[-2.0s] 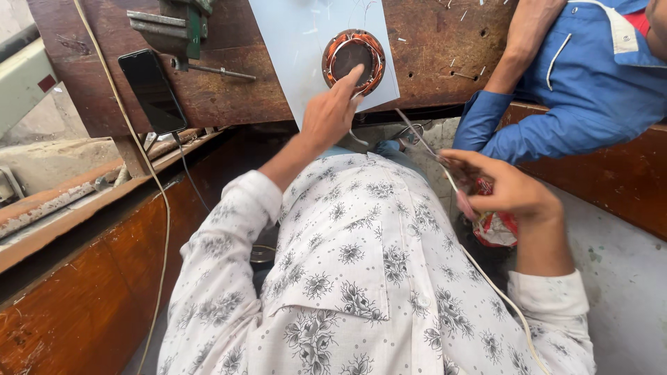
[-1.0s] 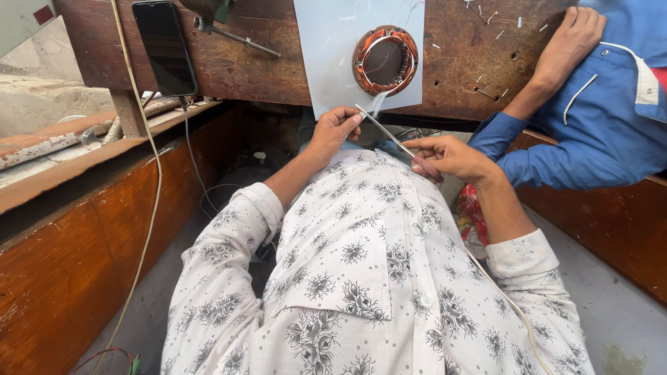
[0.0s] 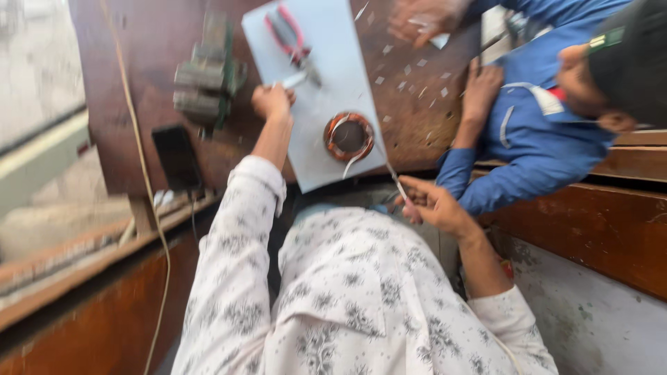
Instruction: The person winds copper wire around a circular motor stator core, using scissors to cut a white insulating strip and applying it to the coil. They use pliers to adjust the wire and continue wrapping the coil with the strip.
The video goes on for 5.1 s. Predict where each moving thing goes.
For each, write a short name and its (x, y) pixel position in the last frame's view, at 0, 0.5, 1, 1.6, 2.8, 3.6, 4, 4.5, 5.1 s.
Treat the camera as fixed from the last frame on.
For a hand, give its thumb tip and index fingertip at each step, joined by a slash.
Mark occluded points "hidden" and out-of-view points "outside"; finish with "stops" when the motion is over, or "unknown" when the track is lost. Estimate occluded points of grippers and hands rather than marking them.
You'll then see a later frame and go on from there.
pink-handled scissors: (400, 187) (418, 135) (408, 143) stops
long white insulating strip: (295, 80) (315, 51) (306, 99) (306, 99) (306, 99) (306, 99) (306, 99) hidden hidden
left hand: (279, 84)/(275, 84) (295, 63)/(284, 71) (331, 183)/(331, 186) (347, 175)/(353, 183) (346, 167)/(347, 166) (344, 162)/(345, 166) (344, 162)/(345, 171) (349, 168)/(348, 174) (344, 164)/(345, 166)
right hand: (406, 211)/(400, 180) (418, 169)/(423, 142) (365, 168)/(364, 160) (347, 172)/(347, 161) (358, 167)/(358, 157) (359, 168)/(359, 158) (358, 164)/(361, 153) (359, 164)/(352, 158) (357, 163)/(353, 159)

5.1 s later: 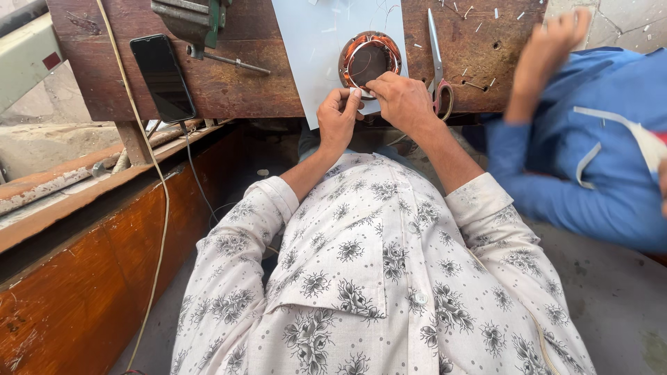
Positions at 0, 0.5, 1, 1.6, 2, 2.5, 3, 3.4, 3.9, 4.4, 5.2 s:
short white insulating strip: (363, 93) (359, 88) (357, 86) (354, 83) (354, 85) (354, 81) (358, 82) (358, 84) (357, 81) hidden hidden
left hand: (358, 92)/(358, 95) (355, 82)/(353, 94) (358, 78)/(351, 94) (349, 81)/(350, 89) (353, 82)/(349, 90) (350, 81)/(348, 89) (355, 104)/(348, 79) (358, 98)/(351, 77) (360, 97)/(352, 76) (352, 95)/(349, 70) (311, 11)/(325, 19)
right hand: (373, 92)/(369, 86) (369, 105)/(364, 90) (368, 107)/(362, 89) (360, 88)/(364, 87) (360, 88)/(361, 86) (359, 84)/(360, 80) (361, 87)/(368, 90) (360, 89)/(366, 91) (361, 84)/(366, 82) (360, 86)/(365, 81) (389, 56)/(399, 46)

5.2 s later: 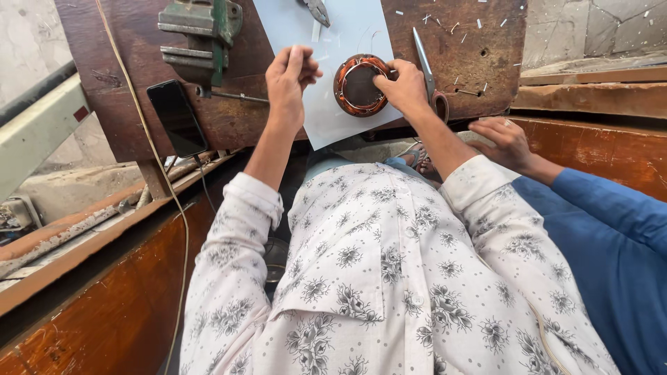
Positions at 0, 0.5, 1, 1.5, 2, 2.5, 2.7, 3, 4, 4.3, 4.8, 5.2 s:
copper-wound stator ring: (364, 85) (362, 80) (353, 87) (365, 85) (354, 80) (358, 77) stops
left hand: (296, 51)/(310, 55) (313, 135)/(324, 143) (323, 131)/(330, 145) (334, 146)/(338, 159) (322, 125)/(314, 115) (335, 81)/(325, 63) (339, 69)/(324, 53) (338, 69)/(329, 59) (346, 66)/(341, 52) (347, 72)/(337, 46) (344, 61)/(337, 50) (159, 65)/(167, 67)
right hand: (375, 79)/(383, 69) (362, 60)/(350, 47) (352, 77)/(355, 59) (420, 80)/(425, 80) (358, 65)/(360, 44) (371, 39)/(370, 32) (352, 30)/(355, 12) outside (359, 45)/(361, 41) (345, 38)/(347, 35) (346, 29)/(345, 24) (413, 20)/(411, 21)

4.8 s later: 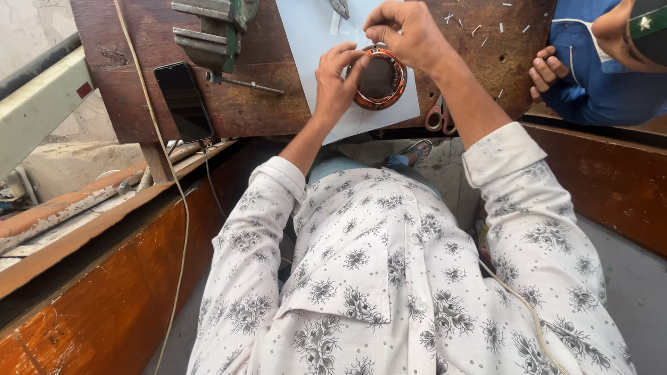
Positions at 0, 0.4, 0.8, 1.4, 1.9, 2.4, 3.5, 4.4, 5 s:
copper-wound stator ring: (377, 79) (375, 76) (372, 78) (382, 80) (392, 77) (394, 76) (397, 80) (390, 85) (391, 87)
left hand: (365, 62)/(359, 50) (177, 58)/(185, 60) (119, 103)/(129, 100) (344, 110)/(350, 94) (372, 106)/(375, 95) (373, 103)/(376, 97) (376, 87)/(357, 56) (378, 73)/(370, 45) (375, 72)/(370, 58)
right hand: (370, 30)/(370, 25) (441, 26)/(438, 26) (359, 41)/outside (360, 115)/(376, 86) (384, 117)/(390, 98) (387, 106)/(391, 98) (406, 56)/(407, 29) (384, 63)/(383, 52) (384, 63)/(393, 47)

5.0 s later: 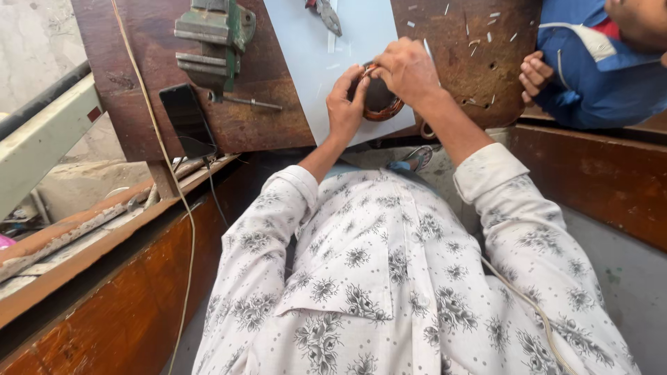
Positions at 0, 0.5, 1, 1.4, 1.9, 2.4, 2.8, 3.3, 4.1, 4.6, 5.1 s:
left hand: (362, 81)/(357, 67) (345, 118)/(340, 107) (378, 139)/(383, 138) (384, 125)/(390, 132) (393, 148)/(385, 140) (366, 130)/(370, 126) (372, 140)/(374, 132) (379, 141)/(373, 141) (379, 141)/(372, 140) (383, 149)/(377, 150) (388, 163)/(388, 155)
right hand: (370, 71)/(378, 56) (355, 93)/(378, 46) (393, 134)/(397, 129) (410, 139)/(407, 142) (393, 119)/(395, 120) (384, 143)/(384, 145) (386, 120)/(383, 130) (381, 134)/(381, 142) (388, 134)/(384, 141) (389, 134)/(385, 141) (387, 140)/(383, 147)

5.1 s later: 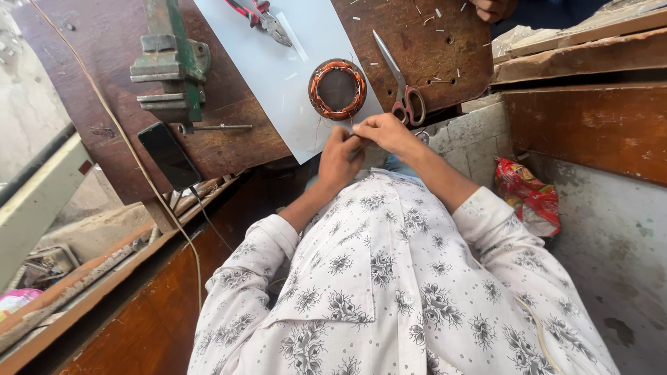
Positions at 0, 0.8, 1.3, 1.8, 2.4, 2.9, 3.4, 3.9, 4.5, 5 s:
copper-wound stator ring: (338, 90) (338, 90) (338, 90) (319, 79) (314, 85) (318, 82) (322, 77) stops
left hand: (365, 151)/(364, 143) (352, 137)/(348, 134) (370, 171)/(366, 165) (303, 87)/(281, 76) (305, 96)/(295, 98) (305, 92)/(303, 96) (318, 115)/(318, 112) (240, 87)/(253, 85) (328, 118)/(336, 125) (329, 134)/(324, 128)
right hand: (361, 128)/(360, 137) (359, 127)/(360, 128) (359, 120)/(359, 131) (401, 121)/(399, 125) (434, 80)/(432, 79) (390, 109)/(389, 103) (348, 115)/(350, 110) (350, 104)/(350, 104) (343, 115)/(341, 115) (336, 123)/(333, 126)

